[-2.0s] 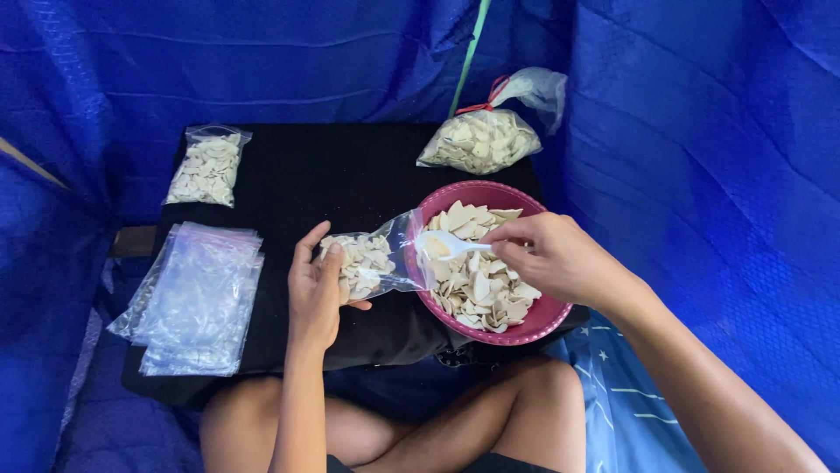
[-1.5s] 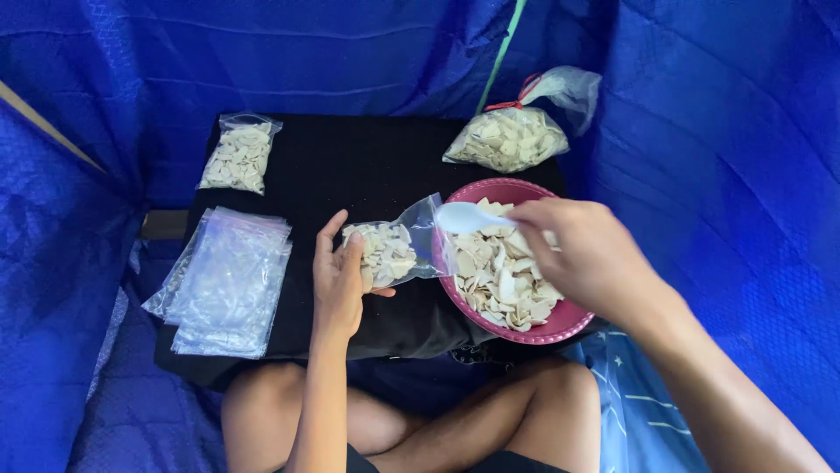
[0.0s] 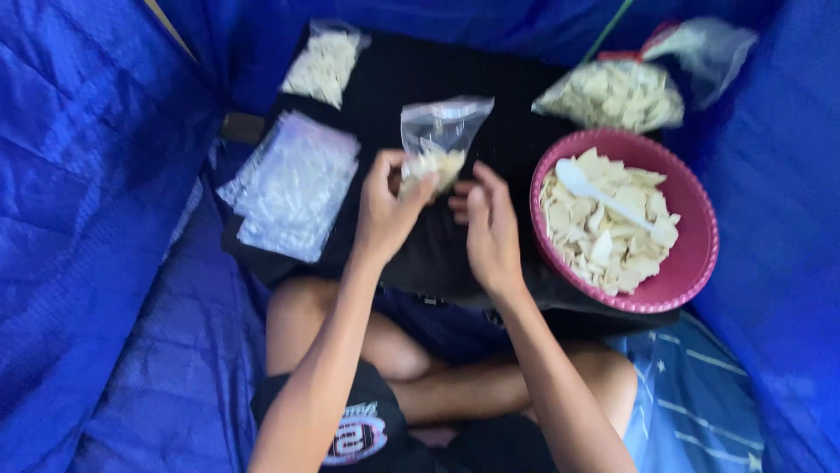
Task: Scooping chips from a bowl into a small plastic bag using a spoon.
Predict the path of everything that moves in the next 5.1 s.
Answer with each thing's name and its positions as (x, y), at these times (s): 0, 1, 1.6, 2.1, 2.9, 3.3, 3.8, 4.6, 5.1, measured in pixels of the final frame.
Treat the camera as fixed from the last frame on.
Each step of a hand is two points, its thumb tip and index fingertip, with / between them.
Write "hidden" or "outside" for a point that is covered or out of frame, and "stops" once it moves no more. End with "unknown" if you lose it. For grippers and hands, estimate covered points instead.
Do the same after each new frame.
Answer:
small clear zip bag with chips: (438, 145) (478, 158) (431, 158) (494, 188) (531, 200) (535, 203) (534, 205) (535, 201) (531, 199)
white plastic spoon: (606, 200) (606, 200) (606, 200) (606, 200) (736, 230) (734, 245) (719, 273) (692, 260) (699, 246)
left hand: (438, 181)/(419, 165) (443, 168)/(403, 110) (416, 144)/(399, 123) (468, 152)/(464, 115) (524, 157)/(526, 134) (525, 157)/(526, 136) (526, 161)/(526, 139) (538, 174)/(523, 136) (532, 170)/(522, 140)
right hand: (479, 193)/(476, 167) (481, 167)/(493, 121) (473, 170)/(462, 163) (560, 206)/(534, 212) (791, 255)/(776, 253) (774, 258)/(768, 261) (751, 286)/(755, 307) (722, 282)/(701, 274) (731, 272)/(708, 255)

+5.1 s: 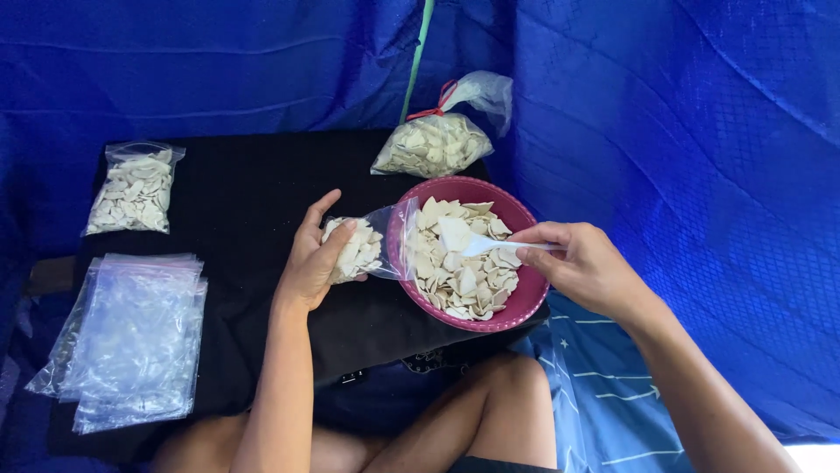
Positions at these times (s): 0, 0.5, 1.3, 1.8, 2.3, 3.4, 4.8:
white plastic spoon: (501, 244) (481, 238) (429, 210) (521, 254) (489, 280) (443, 200) (486, 257)
left hand: (354, 223)/(340, 194) (356, 225)/(340, 194) (352, 218)/(339, 192) (352, 221)/(337, 195) (350, 221)/(335, 195) (337, 213)/(336, 196) (341, 216)/(336, 194)
right hand: (529, 258)/(511, 248) (516, 241)/(500, 236) (458, 215)/(461, 227) (564, 252)/(552, 260) (522, 285)/(508, 280) (479, 210)/(472, 216) (520, 266)/(506, 259)

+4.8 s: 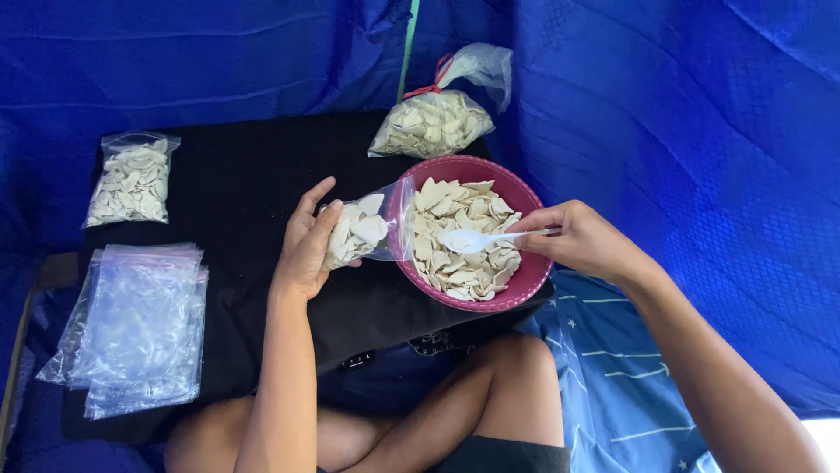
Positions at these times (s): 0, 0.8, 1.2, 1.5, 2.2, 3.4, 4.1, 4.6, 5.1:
small clear zip bag with chips: (370, 227) (367, 222) (370, 226) (369, 226) (369, 228) (364, 221) (356, 216) (360, 222) (363, 224)
white plastic spoon: (488, 239) (440, 192) (501, 244) (496, 249) (489, 252) (404, 216) (480, 245) (459, 243) (475, 243)
left hand: (339, 202)/(334, 181) (336, 204)/(331, 183) (341, 204)/(336, 182) (342, 204)/(335, 184) (342, 205)/(336, 184) (335, 201)/(326, 174) (319, 196)/(302, 172) (326, 199)/(312, 177) (329, 201)/(316, 178)
right hand: (523, 248)/(508, 241) (479, 201)/(473, 197) (531, 241)/(529, 239) (523, 247)/(517, 247) (513, 250)/(504, 250) (438, 206)/(447, 214) (505, 242)/(504, 240) (478, 243)/(473, 240) (497, 241)/(491, 239)

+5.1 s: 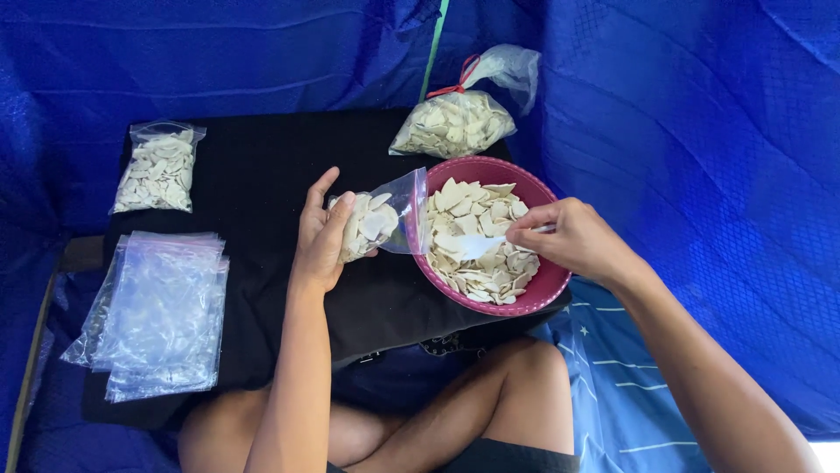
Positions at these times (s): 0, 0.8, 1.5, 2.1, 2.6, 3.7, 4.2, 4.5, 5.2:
small clear zip bag with chips: (382, 218) (381, 221) (374, 208) (309, 252) (319, 275) (351, 252) (381, 233) (372, 236) (378, 241)
white plastic spoon: (493, 242) (459, 201) (481, 208) (495, 231) (495, 231) hidden (488, 223) (493, 240) (480, 229)
single pale chip: hidden hidden (364, 321) (365, 323) (377, 243) hidden hidden hidden hidden
left hand: (349, 194)/(337, 170) (351, 193)/(342, 171) (344, 189)/(329, 167) (271, 240)/(247, 202) (282, 266)/(255, 220) (322, 244)/(275, 241) (348, 214)/(326, 184) (337, 214)/(319, 185) (337, 217)/(322, 192)
right hand: (516, 241)/(510, 239) (481, 199)/(479, 195) (524, 213)/(514, 210) (373, 330)/(371, 316) (381, 243)/(381, 220) (448, 198)/(442, 177) (509, 244)/(505, 232) (522, 251)/(512, 242) (513, 240)/(499, 232)

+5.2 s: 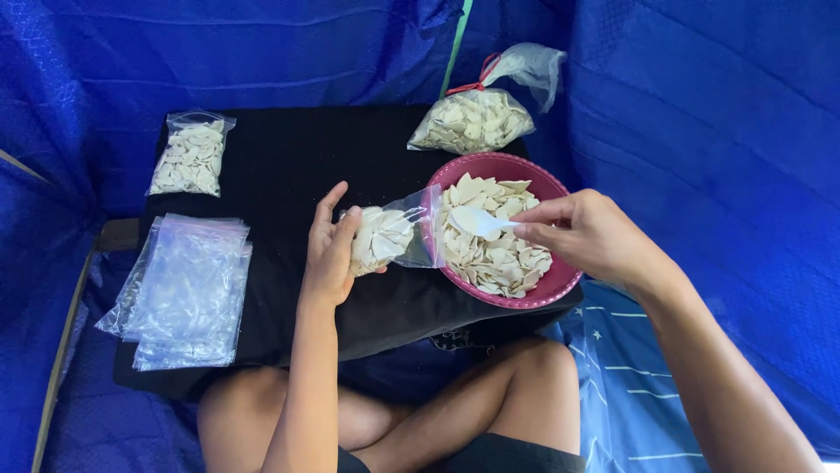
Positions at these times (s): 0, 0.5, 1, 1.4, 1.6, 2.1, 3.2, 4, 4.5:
white plastic spoon: (496, 225) (453, 217) (504, 205) (489, 245) (475, 248) (477, 251) (441, 233) (445, 209) hidden
left hand: (356, 208)/(344, 184) (360, 208)/(349, 184) (357, 208)/(343, 185) (360, 211)/(343, 185) (358, 211)/(344, 185) (358, 212)/(344, 183) (364, 214)/(348, 185) (364, 211)/(348, 184) (364, 229)/(327, 197)
right hand: (529, 237)/(515, 229) (479, 221)/(471, 223) (541, 213)/(539, 214) (521, 247)/(514, 245) (501, 254)/(499, 258) (503, 263)/(493, 259) (471, 227)/(463, 231) (475, 208)/(465, 209) (444, 236)/(450, 173)

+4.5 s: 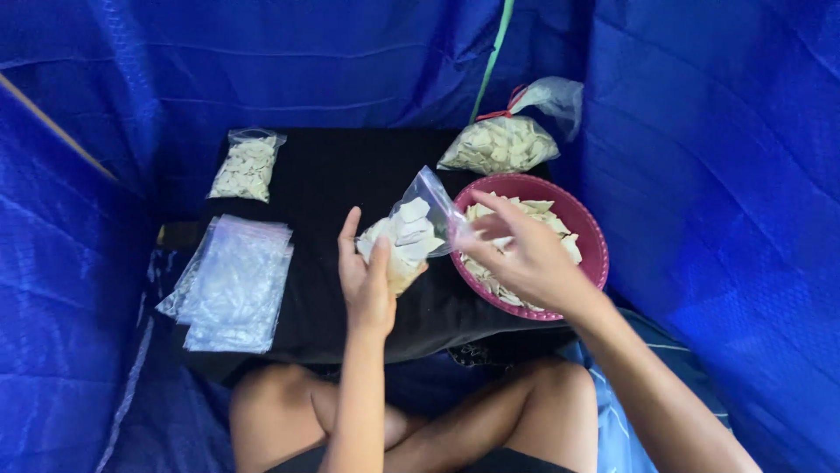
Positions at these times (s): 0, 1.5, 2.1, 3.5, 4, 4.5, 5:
small clear zip bag with chips: (411, 233) (367, 246) (330, 251) (350, 218) (351, 213) (359, 206) (404, 189)
white plastic spoon: hidden (512, 234) (512, 234) (512, 234) (512, 234) (512, 234) (519, 217)
left hand: (389, 239)/(358, 209) (348, 268)/(350, 268) (340, 266)/(338, 258) (369, 230)/(351, 215) (373, 229)/(353, 220) (380, 220)/(364, 216) (405, 175)/(409, 156)
right hand: (462, 249)/(471, 193) (374, 267)/(366, 242) (388, 255)/(383, 227) (401, 243)/(394, 227) (402, 235)/(394, 216) (494, 222)/(491, 191) (545, 233)/(533, 225)

